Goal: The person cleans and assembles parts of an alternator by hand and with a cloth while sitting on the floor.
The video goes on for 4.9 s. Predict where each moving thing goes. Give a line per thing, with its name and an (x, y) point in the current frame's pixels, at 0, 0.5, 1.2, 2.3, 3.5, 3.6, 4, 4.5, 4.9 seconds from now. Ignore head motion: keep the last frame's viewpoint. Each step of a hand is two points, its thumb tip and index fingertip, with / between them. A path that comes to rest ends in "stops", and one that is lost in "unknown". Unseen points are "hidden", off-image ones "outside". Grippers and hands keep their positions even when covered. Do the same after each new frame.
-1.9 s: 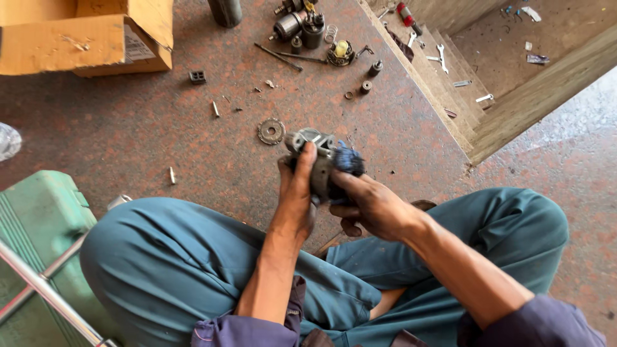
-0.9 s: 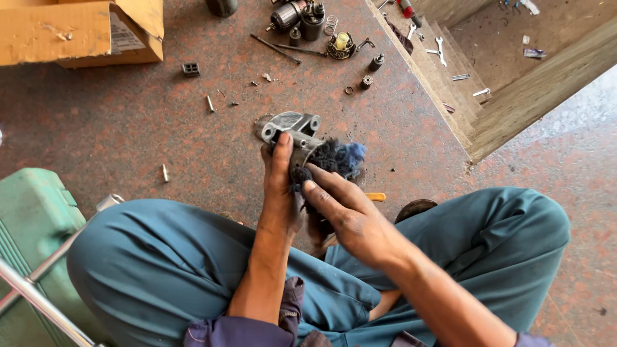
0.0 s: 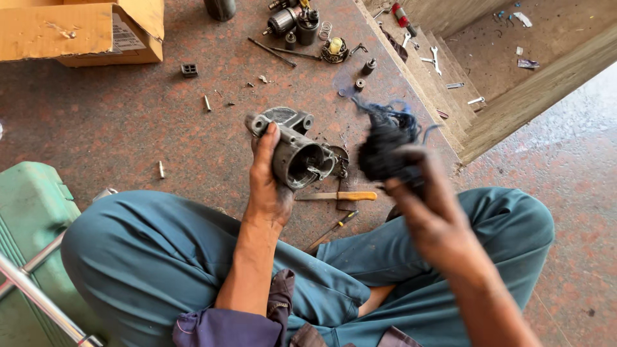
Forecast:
grey cast metal housing: (293, 150) (305, 152) (218, 198) (282, 137) (277, 122) (274, 123) (294, 125) (306, 133) (310, 147)
dark blue-black cleaning rag: (390, 147) (324, 164) (245, 214) (308, 144) (350, 185) (357, 179) stops
left hand: (270, 131)/(283, 118) (297, 134)/(293, 122) (218, 172)/(221, 168) (272, 106)/(303, 121) (224, 117)/(271, 101) (223, 117)/(267, 101) (250, 119)/(282, 101) (274, 122)/(288, 102) (278, 135)/(292, 112)
right hand: (397, 175)/(389, 155) (319, 209)/(309, 174) (248, 228)/(236, 226) (341, 169)/(320, 140) (367, 207)/(369, 184) (403, 216)/(384, 193) (341, 202)/(330, 170) (300, 217)/(287, 187) (300, 207)/(290, 178)

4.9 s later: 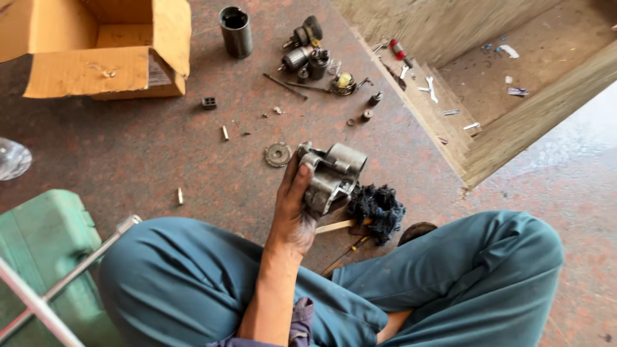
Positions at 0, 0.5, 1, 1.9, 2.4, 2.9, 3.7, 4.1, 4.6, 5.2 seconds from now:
grey cast metal housing: (331, 176) (333, 171) (339, 170) (327, 170) (324, 175) (321, 180) (308, 177) (308, 182) (319, 196) (330, 198)
dark blue-black cleaning rag: (376, 211) (376, 211) (376, 211) (372, 201) (415, 176) (349, 174) (394, 149) (338, 200) (335, 230) (332, 236)
left hand: (302, 166)/(311, 143) (305, 162)/(314, 138) (305, 158)/(322, 138) (276, 159)/(320, 150) (277, 155)/(325, 151) (289, 157)/(320, 158) (263, 152)/(305, 152) (269, 158)/(302, 158) (287, 183)/(313, 159) (313, 193)/(321, 155)
right hand: (319, 234)/(308, 204) (318, 234)/(308, 205) (336, 232)/(327, 203) (376, 213)/(376, 194) (414, 167)/(432, 157) (349, 215)/(343, 179) (384, 173)/(391, 155) (348, 228)/(331, 189) (357, 238)/(348, 222) (349, 249)/(356, 240)

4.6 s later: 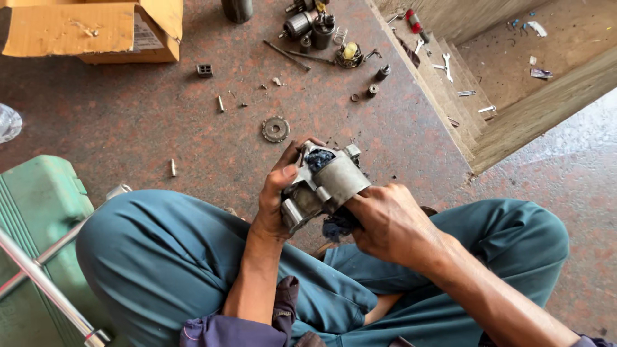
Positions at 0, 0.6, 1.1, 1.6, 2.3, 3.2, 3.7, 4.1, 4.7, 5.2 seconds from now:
grey cast metal housing: (324, 182) (335, 185) (331, 167) (342, 158) (326, 151) (316, 150) (329, 154) (303, 141) (313, 152) (308, 147)
dark blue-black cleaning rag: (339, 218) (335, 223) (402, 199) (405, 168) (427, 175) (322, 200) (398, 209) (328, 170) (326, 195) (378, 194)
left hand: (290, 167)/(319, 142) (316, 180)/(329, 138) (342, 200)/(313, 130) (290, 131)/(344, 136) (284, 138)/(324, 128) (283, 142)/(313, 138) (298, 145)/(333, 138) (273, 143)/(303, 132) (284, 153)/(297, 145) (273, 148)/(307, 126)
right hand: (362, 228)/(354, 210) (353, 237)/(361, 229) (400, 199)/(386, 185) (388, 182)/(375, 146) (420, 183)/(415, 161) (332, 229)/(314, 167) (380, 216)/(375, 204) (335, 207)/(343, 155) (318, 211)/(312, 169) (389, 190)/(366, 182)

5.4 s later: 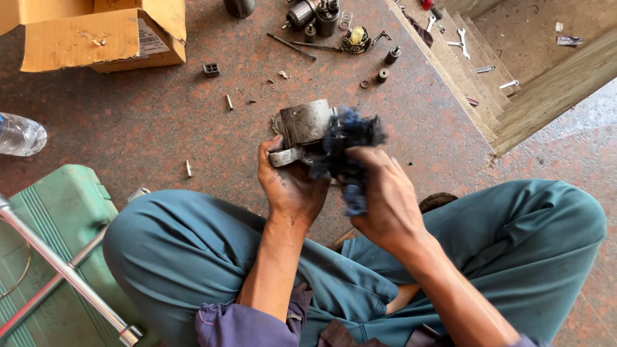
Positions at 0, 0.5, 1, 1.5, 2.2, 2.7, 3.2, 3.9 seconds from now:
grey cast metal housing: (306, 132) (305, 134) (294, 134) (307, 137) (316, 148) (310, 148) (298, 149) (342, 207)
dark blue-black cleaning rag: (348, 152) (386, 153) (338, 156) (316, 184) (331, 201) (333, 177) (410, 178) (422, 145)
left hand: (274, 136)/(305, 117) (265, 141)/(294, 119) (264, 143)/(294, 124) (274, 145)/(293, 139) (281, 150)/(302, 144) (276, 147)/(311, 131) (273, 155)/(298, 145) (331, 233)/(291, 184)
right hand: (356, 199)/(368, 142) (386, 168)/(404, 136) (348, 205)/(341, 160) (323, 201)/(326, 156) (335, 210)/(313, 166) (353, 214)/(327, 168) (402, 194)/(401, 168) (416, 127)/(408, 109)

